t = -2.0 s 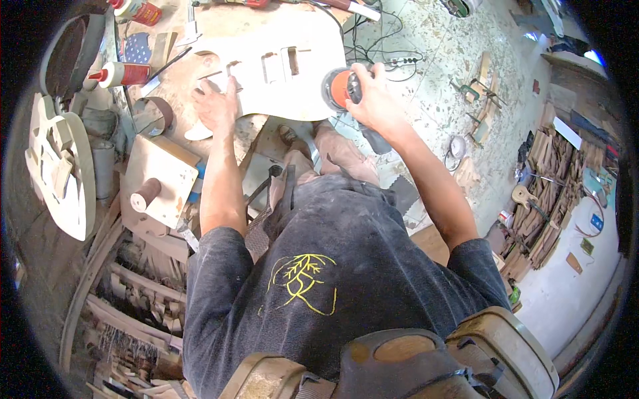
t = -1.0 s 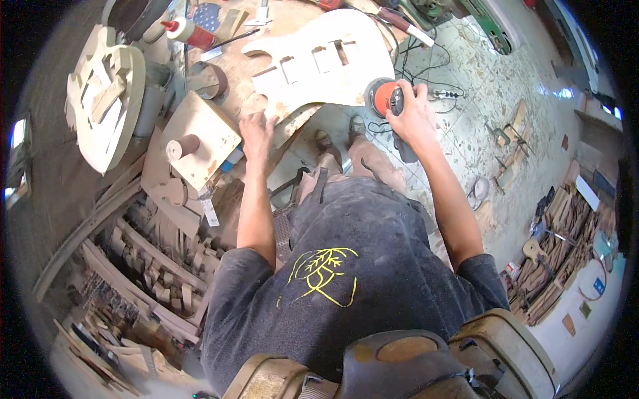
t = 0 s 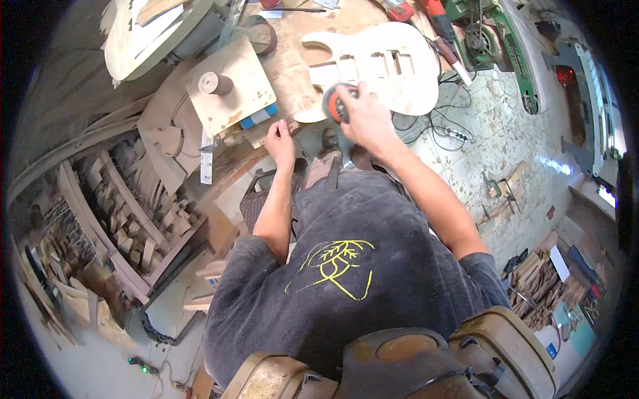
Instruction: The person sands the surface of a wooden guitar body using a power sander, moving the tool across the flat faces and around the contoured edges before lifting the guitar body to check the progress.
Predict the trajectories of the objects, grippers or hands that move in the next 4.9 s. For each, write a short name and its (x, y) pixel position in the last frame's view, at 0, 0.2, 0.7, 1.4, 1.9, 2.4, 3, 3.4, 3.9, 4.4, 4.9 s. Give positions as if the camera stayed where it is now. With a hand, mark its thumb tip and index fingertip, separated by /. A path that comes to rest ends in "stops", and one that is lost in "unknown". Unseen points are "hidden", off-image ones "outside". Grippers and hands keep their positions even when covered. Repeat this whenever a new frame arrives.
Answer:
orange and black orbital sander: (341, 104) (317, 111) (327, 108) (391, 90) (401, 57) (347, 29) (363, 25) (362, 30) (360, 28) (357, 43) (364, 45)
left hand: (283, 120)/(288, 121) (275, 135)/(281, 134) (271, 166)/(276, 165) (279, 142)/(279, 139) (340, 112)/(321, 90) stops
right hand: (348, 124)/(340, 90) (320, 137)/(301, 112) (337, 124)/(320, 97) (394, 99)/(397, 68) (404, 58)/(409, 26) (343, 23)/outside (357, 19)/outside (362, 25)/(349, 2) (358, 25)/(345, 2) (359, 41)/(346, 16) (364, 46)/(354, 17)

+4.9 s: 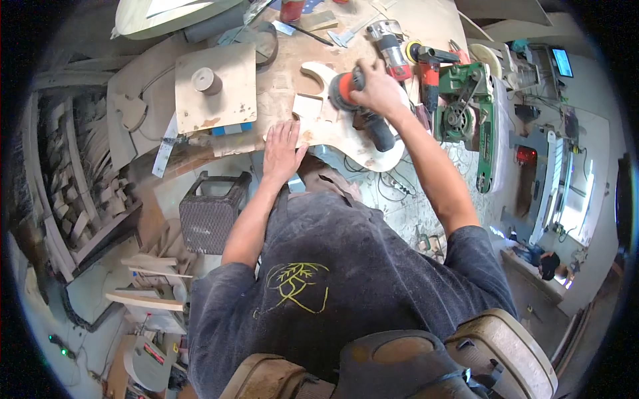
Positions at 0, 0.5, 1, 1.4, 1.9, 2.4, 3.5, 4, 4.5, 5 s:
pale wooden guitar body: (345, 122) (346, 103) (358, 117) (360, 116) (349, 115) (394, 133) (296, 235) (294, 321) (337, 360) (358, 361)
orange and black orbital sander: (353, 92) (349, 126) (410, 189) (393, 232) (381, 235) (377, 247) (365, 115) (353, 85) (349, 73) (340, 68)
left hand: (305, 146)/(296, 122) (306, 144)/(297, 120) (298, 145)/(293, 117) (293, 144)/(306, 126) (321, 130)/(344, 114) (336, 136)/(373, 110) (286, 256)/(266, 223) (280, 315)/(256, 302) (327, 349)/(297, 342) (356, 349)/(348, 350)
right hand: (353, 93)/(356, 63) (357, 134)/(359, 105) (412, 193)/(438, 183) (399, 231)/(420, 231) (386, 239)/(402, 240) (380, 247)/(396, 243) (370, 122)/(383, 92) (357, 73)/(368, 47) (341, 60)/(356, 27) (338, 66)/(344, 41)

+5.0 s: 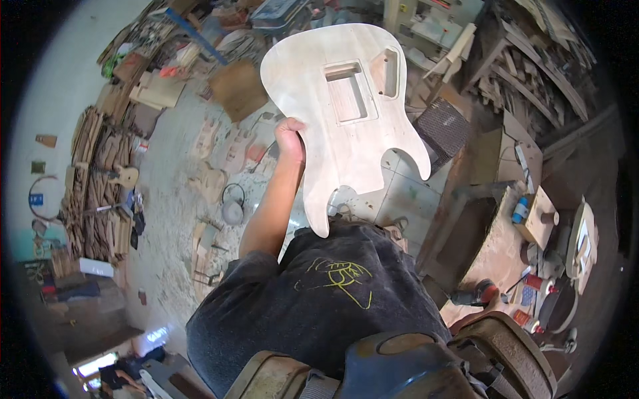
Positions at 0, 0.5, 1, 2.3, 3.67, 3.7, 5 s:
pale wooden guitar body: (341, 115) (283, 132) (296, 166) (229, 237) (128, 215) (125, 213) (100, 135)
left hand: (297, 124)/(304, 115) (253, 162)/(253, 151) (260, 203)/(260, 200) (216, 256)/(225, 251) (124, 246)/(132, 244) (121, 243)/(130, 240) (97, 162)/(99, 155)
right hand: (487, 290)/(498, 303) (492, 236)/(505, 236) (418, 155)/(421, 146) (241, 235)/(223, 221) (116, 200)/(125, 198) (113, 199)/(122, 197) (103, 141)/(108, 132)

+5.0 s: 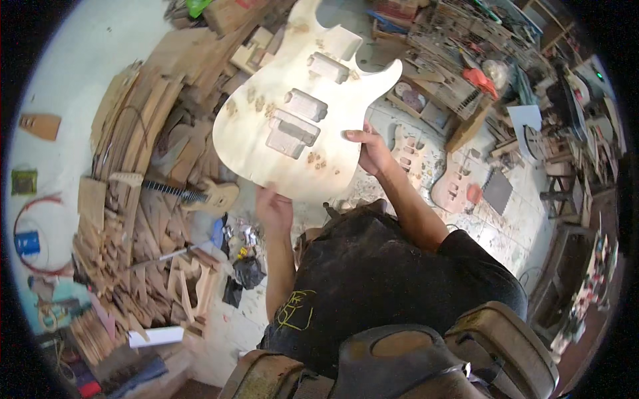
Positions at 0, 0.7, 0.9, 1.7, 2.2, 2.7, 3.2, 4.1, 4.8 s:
pale wooden guitar body: (302, 108) (349, 133) (360, 158) (391, 187) (409, 191) (421, 205) (407, 209) (394, 189) (383, 174)
left hand: (265, 180)/(261, 161) (314, 99)/(329, 101) (343, 105)/(356, 120) (390, 106)/(422, 136) (459, 115)/(479, 164) (478, 149)/(508, 158) (376, 201)/(457, 175) (409, 148)/(434, 144) (360, 140)/(383, 143)
right hand: (348, 132)/(341, 111) (402, 139)/(407, 138) (410, 184)/(411, 180) (405, 242)/(402, 222) (401, 230)/(400, 208) (404, 226)/(400, 203) (386, 225)/(378, 209) (387, 240)/(393, 230) (385, 213)/(388, 211)

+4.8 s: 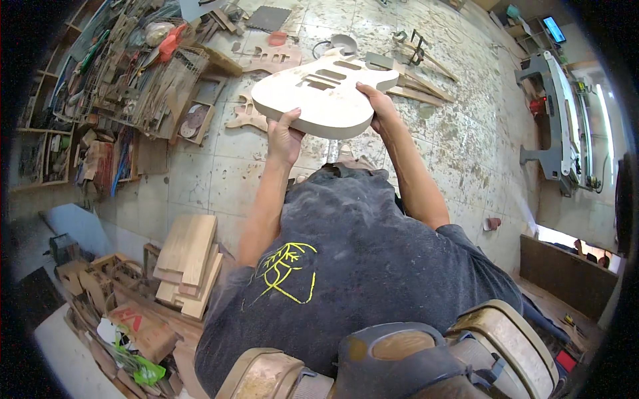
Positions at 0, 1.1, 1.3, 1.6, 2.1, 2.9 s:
pale wooden guitar body: (321, 90) (282, 117) (273, 122) (265, 125) (263, 123) (263, 130)
left hand: (297, 110)/(288, 95) (251, 145)/(265, 158) (247, 148)/(260, 163) (249, 141)/(260, 152) (253, 138)/(260, 150) (264, 142)/(268, 148)
right hand: (356, 84)/(349, 85) (323, 98)/(315, 111) (310, 119)/(309, 130) (317, 152)/(325, 145) (330, 147)/(340, 137) (330, 145)/(340, 136)

